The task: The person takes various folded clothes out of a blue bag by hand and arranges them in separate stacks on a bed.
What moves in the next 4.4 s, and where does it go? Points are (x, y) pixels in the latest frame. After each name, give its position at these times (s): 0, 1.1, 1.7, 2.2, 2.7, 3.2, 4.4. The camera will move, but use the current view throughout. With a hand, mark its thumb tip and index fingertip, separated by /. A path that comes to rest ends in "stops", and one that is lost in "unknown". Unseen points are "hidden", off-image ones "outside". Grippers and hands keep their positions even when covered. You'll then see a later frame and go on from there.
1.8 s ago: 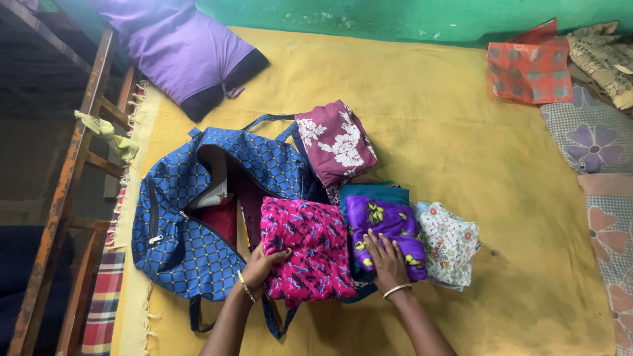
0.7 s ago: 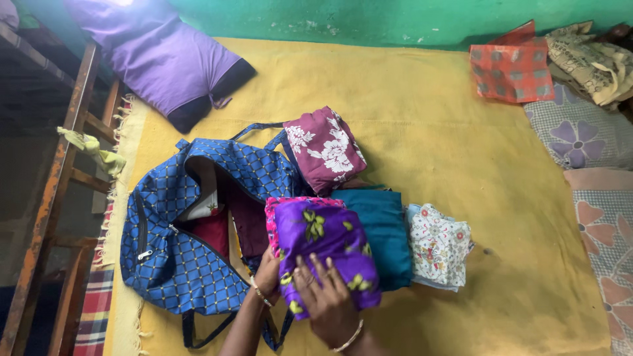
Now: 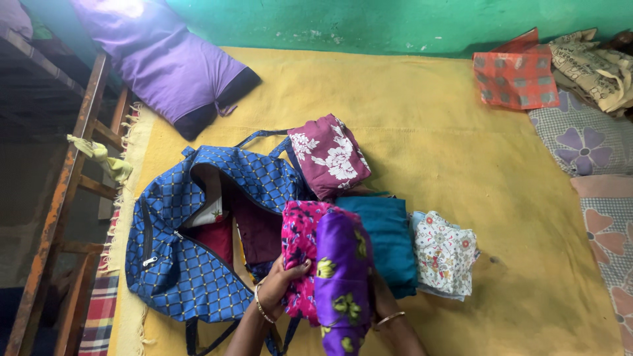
pink patterned folded garment: (302, 252) (338, 219) (326, 227) stops
purple garment with yellow flowers: (343, 277) (375, 258) (368, 246) (372, 230) stops
left hand: (310, 263)/(310, 247) (361, 247)/(343, 234) (352, 240)/(344, 231) (352, 245)/(329, 221) (350, 271)/(341, 227) (351, 270)/(340, 228) (247, 285)/(246, 266)
right hand: (369, 265)/(354, 259) (394, 245)/(404, 244) (390, 235)/(402, 230) (354, 237)/(359, 213) (351, 235)/(358, 212) (351, 237)/(358, 213) (272, 285)/(266, 272)

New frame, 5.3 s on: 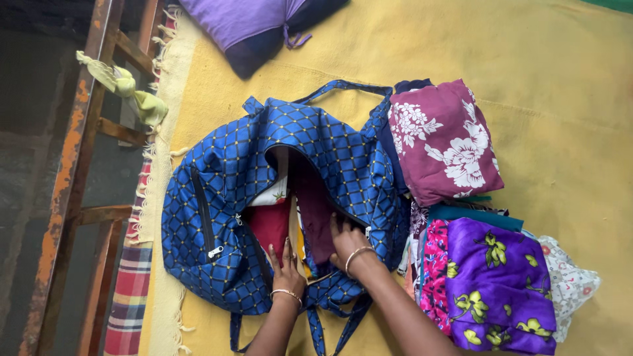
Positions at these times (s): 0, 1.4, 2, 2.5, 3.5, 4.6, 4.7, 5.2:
plain maroon folded garment: (315, 218) (315, 218) (308, 220) (334, 238) (300, 254) (348, 233) (348, 236) (361, 234)
left hand: (294, 274)/(292, 253) (291, 273)/(291, 252) (300, 270)/(302, 245) (304, 271)/(307, 246) (298, 284)/(295, 270) (305, 233)/(338, 239) (306, 236)/(330, 243) (351, 243)/(350, 225)
right hand: (334, 257)/(336, 212) (327, 251)/(327, 212) (313, 266)/(303, 229) (358, 249)/(347, 244) (339, 302)/(311, 267) (449, 245)/(440, 232) (442, 241)/(435, 227) (400, 179)/(428, 138)

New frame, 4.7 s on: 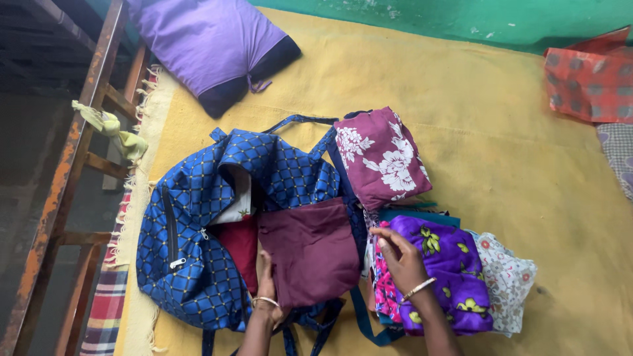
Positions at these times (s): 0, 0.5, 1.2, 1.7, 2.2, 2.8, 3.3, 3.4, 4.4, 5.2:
blue patterned bag: (242, 227) (242, 227) (242, 227) (242, 227) (242, 227) (242, 227) (242, 227) (242, 227) (254, 234) (254, 255)
plain maroon folded garment: (310, 252) (315, 245) (312, 226) (316, 228) (315, 226) (315, 228) (315, 228) (315, 228) (315, 228) (321, 236)
left hand: (267, 254)/(293, 261) (303, 251)/(305, 239) (297, 238)/(294, 231) (294, 251)/(280, 238) (296, 252)/(274, 233) (273, 258)/(268, 231) (251, 276)/(262, 234) (252, 272)/(263, 234) (210, 183)/(209, 176) (196, 217)/(194, 202)
right hand: (380, 241)/(375, 229) (347, 193)/(363, 155) (306, 239)/(308, 207) (302, 249)/(302, 218) (300, 252)/(299, 223) (301, 250)/(300, 221) (302, 252)/(300, 223) (302, 252)/(300, 223) (303, 253)/(301, 223) (337, 242)/(375, 237)

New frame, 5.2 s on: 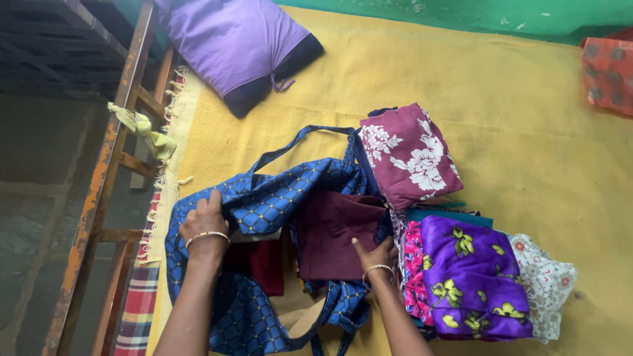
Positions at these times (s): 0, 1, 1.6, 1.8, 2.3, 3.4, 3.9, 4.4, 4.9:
blue patterned bag: (272, 252) (273, 269) (221, 277) (221, 272) (208, 255) (202, 229) (194, 229) (201, 232) (201, 232)
plain maroon folded garment: (338, 235) (336, 241) (226, 214) (201, 192) (201, 192) (201, 192) (201, 192) (201, 192) (206, 192)
left hand: (217, 214)/(216, 200) (222, 257)/(222, 239) (144, 314)/(118, 306) (150, 291)/(110, 287) (316, 241)/(309, 209) (293, 206)/(282, 188) (321, 231)/(317, 204) (303, 261)/(306, 247) (285, 259)/(265, 230)
right hand: (354, 242)/(392, 237) (360, 244)/(368, 248) (261, 186)/(262, 175) (289, 208)/(289, 187) (319, 230)/(325, 218) (293, 202)/(291, 192) (284, 285)/(284, 271) (313, 229)/(310, 231) (235, 196)/(247, 175)

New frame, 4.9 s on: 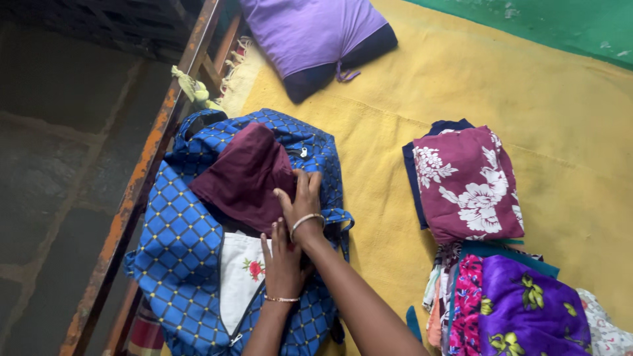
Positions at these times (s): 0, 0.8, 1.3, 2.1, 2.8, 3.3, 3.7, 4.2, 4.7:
plain maroon folded garment: (247, 178) (303, 228) (376, 265) (380, 253) (374, 253) stops
maroon garment with white flowers: (468, 184) (468, 184) (468, 184) (468, 184) (468, 184) (468, 184) (468, 184) (475, 164) (420, 232)
left hand: (312, 263)/(298, 229) (227, 232)/(273, 209) (368, 250)/(363, 232) (355, 259)/(358, 229) (347, 288)/(340, 244) (349, 309)/(351, 259) (350, 310)/(352, 259) (348, 310)/(350, 258) (346, 306)/(349, 257)
right hand: (278, 190)/(295, 170) (347, 213)/(335, 195) (405, 276)/(416, 259) (382, 290)/(382, 296) (367, 313)/(381, 305) (367, 322)/(377, 316) (417, 213)/(451, 179) (490, 198)/(495, 174) (474, 255)/(474, 226)

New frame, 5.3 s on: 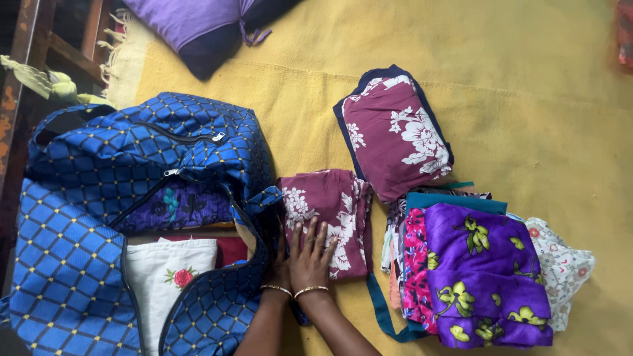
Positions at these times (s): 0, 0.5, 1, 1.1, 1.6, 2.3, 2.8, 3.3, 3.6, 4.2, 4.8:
maroon garment with white flowers: (396, 136) (396, 136) (396, 136) (396, 136) (396, 132) (366, 179) (307, 236) (315, 243) (325, 241) (274, 259) (269, 255)
left hand: (305, 265)/(310, 241) (293, 256)/(283, 236) (298, 260)/(285, 236) (295, 259)/(283, 236) (300, 260)/(289, 234) (302, 260)/(292, 235) (301, 257)/(288, 236) (304, 259)/(293, 234) (300, 255)/(285, 233) (300, 258)/(292, 233) (298, 259)/(295, 234)
right hand: (296, 248)/(301, 220) (289, 253)/(286, 224) (357, 186)/(371, 142) (366, 181)/(370, 137) (382, 161)/(377, 127) (358, 213)/(364, 194) (334, 225)/(338, 217) (339, 240)/(345, 238) (350, 236)/(352, 228) (278, 252)/(292, 229) (274, 250)/(288, 220)

